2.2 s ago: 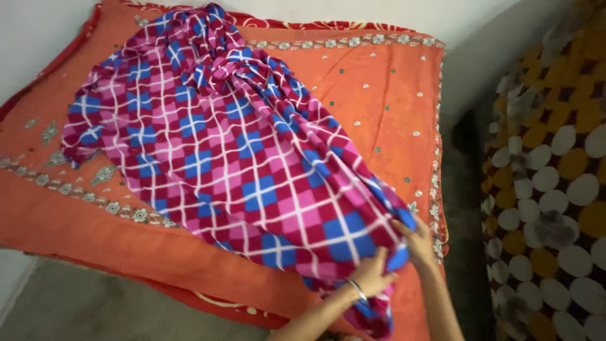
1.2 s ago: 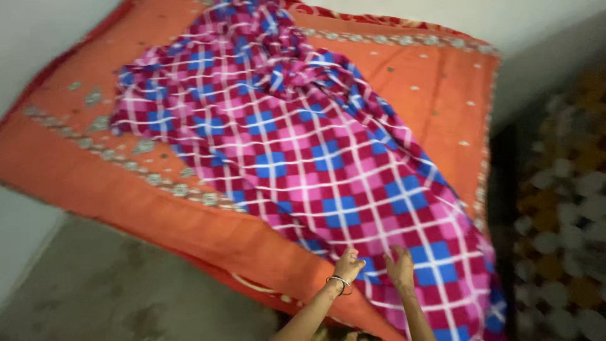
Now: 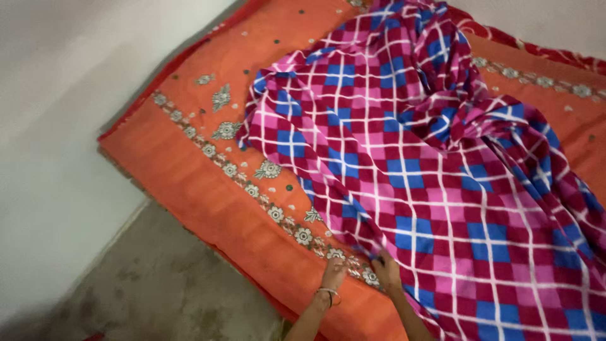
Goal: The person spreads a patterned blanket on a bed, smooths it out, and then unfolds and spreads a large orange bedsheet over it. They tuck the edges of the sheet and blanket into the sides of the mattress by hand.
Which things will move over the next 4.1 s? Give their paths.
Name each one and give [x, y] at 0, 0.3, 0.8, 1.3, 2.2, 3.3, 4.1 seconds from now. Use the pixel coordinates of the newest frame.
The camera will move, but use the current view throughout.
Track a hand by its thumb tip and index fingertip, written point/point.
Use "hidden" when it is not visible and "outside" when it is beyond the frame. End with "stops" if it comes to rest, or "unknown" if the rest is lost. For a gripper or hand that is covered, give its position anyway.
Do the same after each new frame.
pink and blue checkered blanket: [436, 170] [410, 176] [400, 175] [380, 161] [321, 133] [292, 109] [333, 72]
left hand: [352, 258]/[346, 252] [317, 217]/[313, 213] [294, 205]/[304, 204] [266, 192]/[272, 180] [187, 141]/[197, 137] [144, 151]/[129, 153] [230, 103]/[237, 99]
right hand: [369, 259]/[371, 256] [335, 292]/[330, 285] [312, 247]/[312, 230] [259, 204]/[274, 168] [184, 167]/[204, 127] [187, 168]/[191, 148] [263, 62]/[266, 61]

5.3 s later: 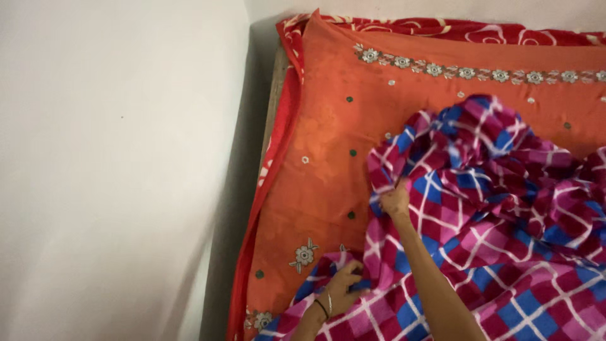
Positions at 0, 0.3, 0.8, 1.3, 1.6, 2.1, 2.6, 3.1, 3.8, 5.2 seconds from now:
pink and blue checkered blanket: [473, 237] [485, 253] [495, 256] [510, 260] [519, 262] [467, 231] [480, 265] [458, 259] [436, 250] [405, 245]
left hand: [368, 292]/[363, 285] [364, 321]/[360, 309] [374, 242]/[368, 235] [378, 204]/[353, 194] [383, 243]/[385, 232] [258, 219]/[242, 216] [338, 206]/[342, 200] [303, 217]/[307, 217] [304, 166]/[301, 160] outside
right hand: [378, 193]/[392, 186] [383, 211]/[405, 192] [402, 197]/[433, 181] [401, 234]/[397, 223] [450, 208]/[476, 194] [438, 150]/[440, 121] [372, 246]/[384, 212] [436, 240]/[469, 218] [421, 142]/[445, 115] [308, 338]/[311, 307]

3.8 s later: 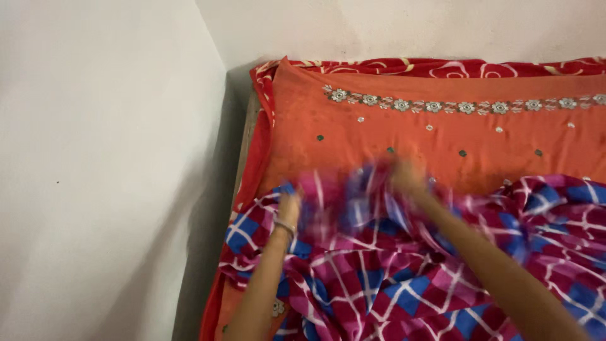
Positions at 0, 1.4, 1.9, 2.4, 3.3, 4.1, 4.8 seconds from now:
pink and blue checkered blanket: [426, 260] [400, 253] [424, 277] [470, 321] [485, 333] outside outside
left hand: [294, 180]/[293, 176] outside outside outside outside outside outside
right hand: [403, 153]/[424, 126] outside/[303, 322] outside outside outside outside outside

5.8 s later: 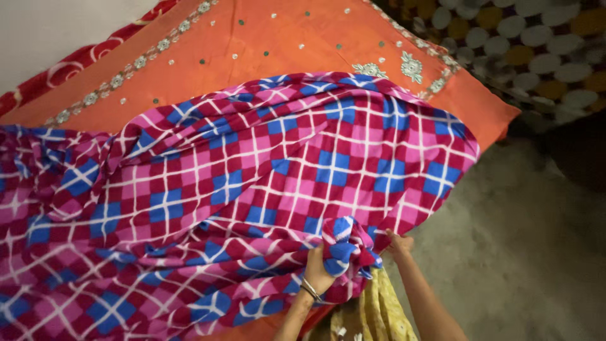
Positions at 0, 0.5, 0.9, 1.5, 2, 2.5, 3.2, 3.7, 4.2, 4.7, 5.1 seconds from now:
pink and blue checkered blanket: [227, 199] [232, 191] [199, 177] [195, 175] [205, 88] [218, 114] [240, 123] [266, 134] [290, 145] [312, 151] [307, 160]
left hand: [347, 258]/[344, 244] [374, 205]/[334, 178] [391, 168]/[387, 161] [351, 187]/[336, 175] [313, 68]/[288, 44] [327, 134]/[316, 134] [301, 160]/[308, 161] [330, 202]/[323, 204] [358, 212]/[354, 212] [395, 224]/[389, 224] [404, 223]/[400, 220]
right hand: [385, 225]/[397, 231] [393, 161]/[404, 165] [385, 193]/[378, 151] [376, 131]/[373, 127] outside [351, 98]/[347, 109] [401, 141]/[394, 140] [425, 152]/[410, 147] [457, 139]/[451, 130] [511, 162]/[527, 146] [429, 207]/[417, 213]

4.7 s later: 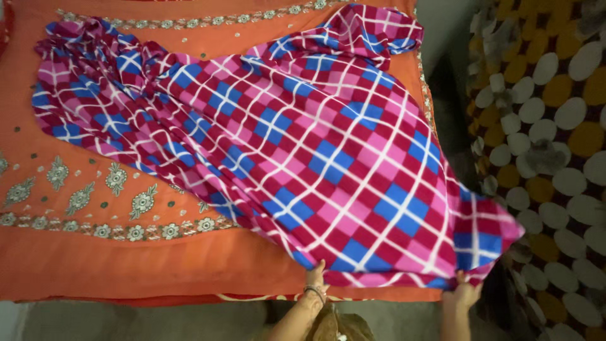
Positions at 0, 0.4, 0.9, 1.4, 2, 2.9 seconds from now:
pink and blue checkered blanket: [289, 142] [284, 150] [272, 153] [240, 148] [192, 145] [132, 132]
left hand: [323, 254]/[321, 253] [329, 256]/[329, 253] [216, 215]/[223, 211] [158, 223]/[170, 216] [129, 241]/[129, 232] [29, 223]/[51, 213]
right hand: [461, 268]/[487, 263] [360, 258]/[348, 258] [328, 259]/[326, 254] [239, 244]/[233, 238] [157, 232]/[146, 235] [87, 206]/[82, 204]

